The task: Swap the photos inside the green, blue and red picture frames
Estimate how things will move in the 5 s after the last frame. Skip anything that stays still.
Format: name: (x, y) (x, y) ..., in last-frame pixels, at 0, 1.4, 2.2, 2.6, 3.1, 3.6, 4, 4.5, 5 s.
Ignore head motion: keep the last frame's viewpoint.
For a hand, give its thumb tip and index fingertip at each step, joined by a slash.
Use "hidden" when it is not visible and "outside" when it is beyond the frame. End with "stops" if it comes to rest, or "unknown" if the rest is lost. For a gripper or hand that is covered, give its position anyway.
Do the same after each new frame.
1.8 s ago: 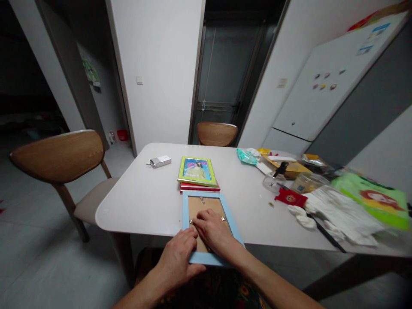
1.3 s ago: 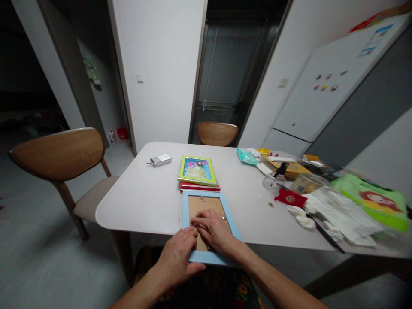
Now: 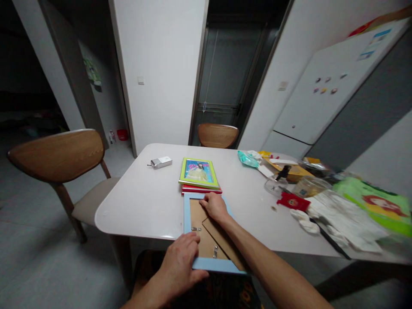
light blue picture frame: (212, 230) (268, 218) (256, 210) stops
green picture frame: (198, 173) (198, 173) (198, 173) (200, 171) (214, 180) (216, 226) (211, 229) (204, 227) (205, 227)
brown backing board with stand: hidden hidden hidden hidden hidden (216, 223) (212, 228) (202, 226) (205, 227)
photo of woman in yellow dress with paper inserts: (198, 172) (198, 172) (198, 172) (200, 170) (214, 179) hidden hidden hidden hidden
left hand: (204, 277)/(202, 255) (286, 285)/(258, 225) (232, 224)/(229, 208) (191, 184)/(189, 175) (207, 196)/(205, 189) (203, 217)/(202, 202) (186, 223)/(182, 203) (183, 227)/(178, 206) (183, 230)/(180, 209)
right hand: (202, 199)/(204, 203) (270, 218)/(256, 209) (271, 204)/(271, 201) (220, 183)/(220, 181) (234, 179)/(237, 173) (213, 263)/(203, 244) (193, 269)/(178, 248) (210, 230)/(203, 220) (219, 217)/(215, 218)

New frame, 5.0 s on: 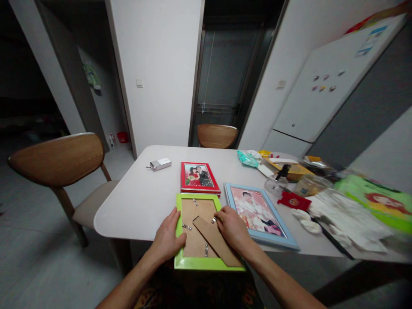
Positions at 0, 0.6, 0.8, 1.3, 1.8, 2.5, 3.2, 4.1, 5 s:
brown backing board with stand: (205, 229) (202, 229) (201, 232) (201, 230) (203, 228) (204, 230) (204, 228) (203, 223) (150, 220)
left hand: (182, 233)/(179, 211) (181, 233)/(180, 213) (181, 234)/(179, 213) (180, 232)/(179, 212) (180, 231)/(179, 212) (181, 231)/(179, 213) (181, 232)/(180, 213) (185, 224)/(183, 215) (138, 214)/(134, 202)
right hand: (219, 219)/(214, 220) (186, 221)/(186, 225) (189, 215)/(188, 216) (195, 204)/(191, 204) (214, 255)/(201, 243) (210, 235)/(205, 231) (220, 223)/(217, 222) (210, 232)/(206, 220) (224, 217)/(222, 201)

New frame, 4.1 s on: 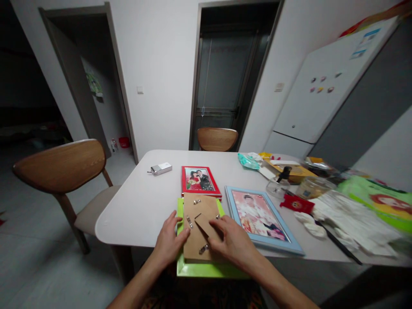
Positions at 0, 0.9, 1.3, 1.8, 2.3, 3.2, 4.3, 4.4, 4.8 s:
brown backing board with stand: (203, 227) (152, 225) stops
photo of woman in yellow dress with paper inserts: hidden (206, 230) (208, 221) (179, 222) (173, 232) (189, 234) (207, 242) (206, 240) (210, 242)
left hand: (186, 229)/(184, 220) (140, 220)/(135, 208) (218, 253)/(202, 220) (170, 229)/(165, 205) (153, 243)/(149, 226) (167, 234)/(170, 228) (193, 243)/(199, 240) (196, 246)/(201, 243) (211, 255)/(219, 259)
right hand: (211, 237)/(208, 225) (226, 222)/(223, 205) (225, 214)/(228, 196) (225, 216)/(227, 200) (225, 224)/(224, 216) (205, 229)/(198, 231) (209, 217)/(192, 222) (209, 216)/(199, 213) (215, 212)/(209, 209)

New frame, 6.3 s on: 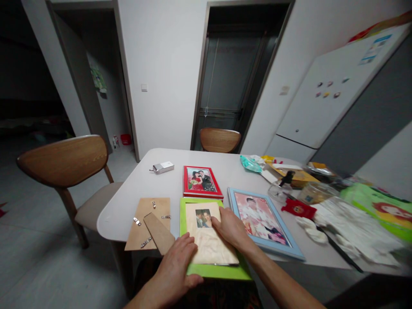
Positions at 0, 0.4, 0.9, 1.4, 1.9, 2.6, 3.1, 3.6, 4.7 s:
brown backing board with stand: (151, 223) (151, 223) (150, 220) (208, 233) stops
left hand: (199, 282)/(198, 250) (180, 273)/(182, 238) (139, 240)/(141, 226) (198, 263)/(199, 241) (202, 286)/(197, 240) (197, 282)/(195, 263) (197, 280)/(195, 262) (198, 283)/(197, 250) (198, 284)/(195, 260)
right hand: (214, 216)/(216, 212) (210, 217)/(212, 210) (159, 244)/(158, 223) (232, 260)/(222, 241) (222, 255)/(215, 241) (222, 222)/(218, 225) (222, 228)/(217, 228) (189, 231)/(191, 238) (211, 222)/(205, 217)

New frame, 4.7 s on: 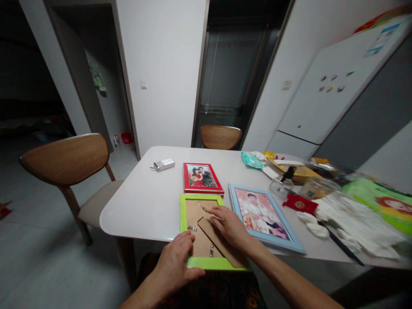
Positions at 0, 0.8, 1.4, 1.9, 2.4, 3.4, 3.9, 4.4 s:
green picture frame: (209, 230) (209, 231) (211, 229) (245, 208) (265, 204) (264, 212) stops
left hand: (200, 277)/(196, 254) (199, 276)/(196, 253) (206, 271)/(212, 252) (252, 249)/(239, 232) (257, 220)/(244, 202) (202, 197)/(202, 187) unknown
right hand: (212, 217)/(205, 213) (197, 199)/(200, 199) (244, 212)/(241, 215) (243, 223)/(234, 213) (289, 209)/(286, 199) (219, 187)/(221, 183) (215, 180)/(219, 180) (229, 202)/(224, 183)

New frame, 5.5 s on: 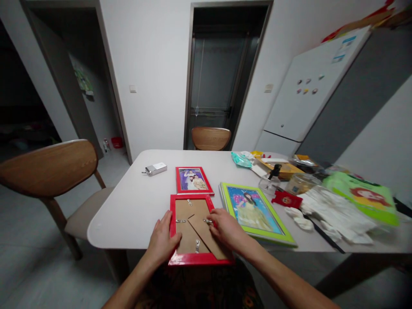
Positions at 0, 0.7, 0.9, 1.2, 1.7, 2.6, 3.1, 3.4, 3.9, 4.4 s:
brown backing board with stand: (197, 226) (195, 226) (195, 227) (194, 226) (194, 227) (194, 225) (178, 222) (148, 221) (171, 220) (149, 223)
white paper sheet: hidden hidden hidden hidden hidden hidden hidden (166, 209) (186, 217) (206, 225)
left hand: (177, 232)/(172, 210) (175, 231)/(171, 211) (175, 230)/(171, 212) (175, 232)/(171, 212) (174, 231)/(172, 212) (177, 229)/(171, 212) (168, 215)/(169, 217) (139, 214)/(138, 218) (156, 213)/(161, 209) (137, 217)/(141, 217)
right hand: (209, 225)/(205, 225) (195, 216)/(194, 218) (178, 220)/(180, 223) (184, 210)/(184, 212) (188, 203)/(186, 202) (197, 232)/(193, 222) (186, 228)/(181, 215) (207, 217)/(205, 207) (183, 213)/(181, 205) (217, 214)/(211, 200)

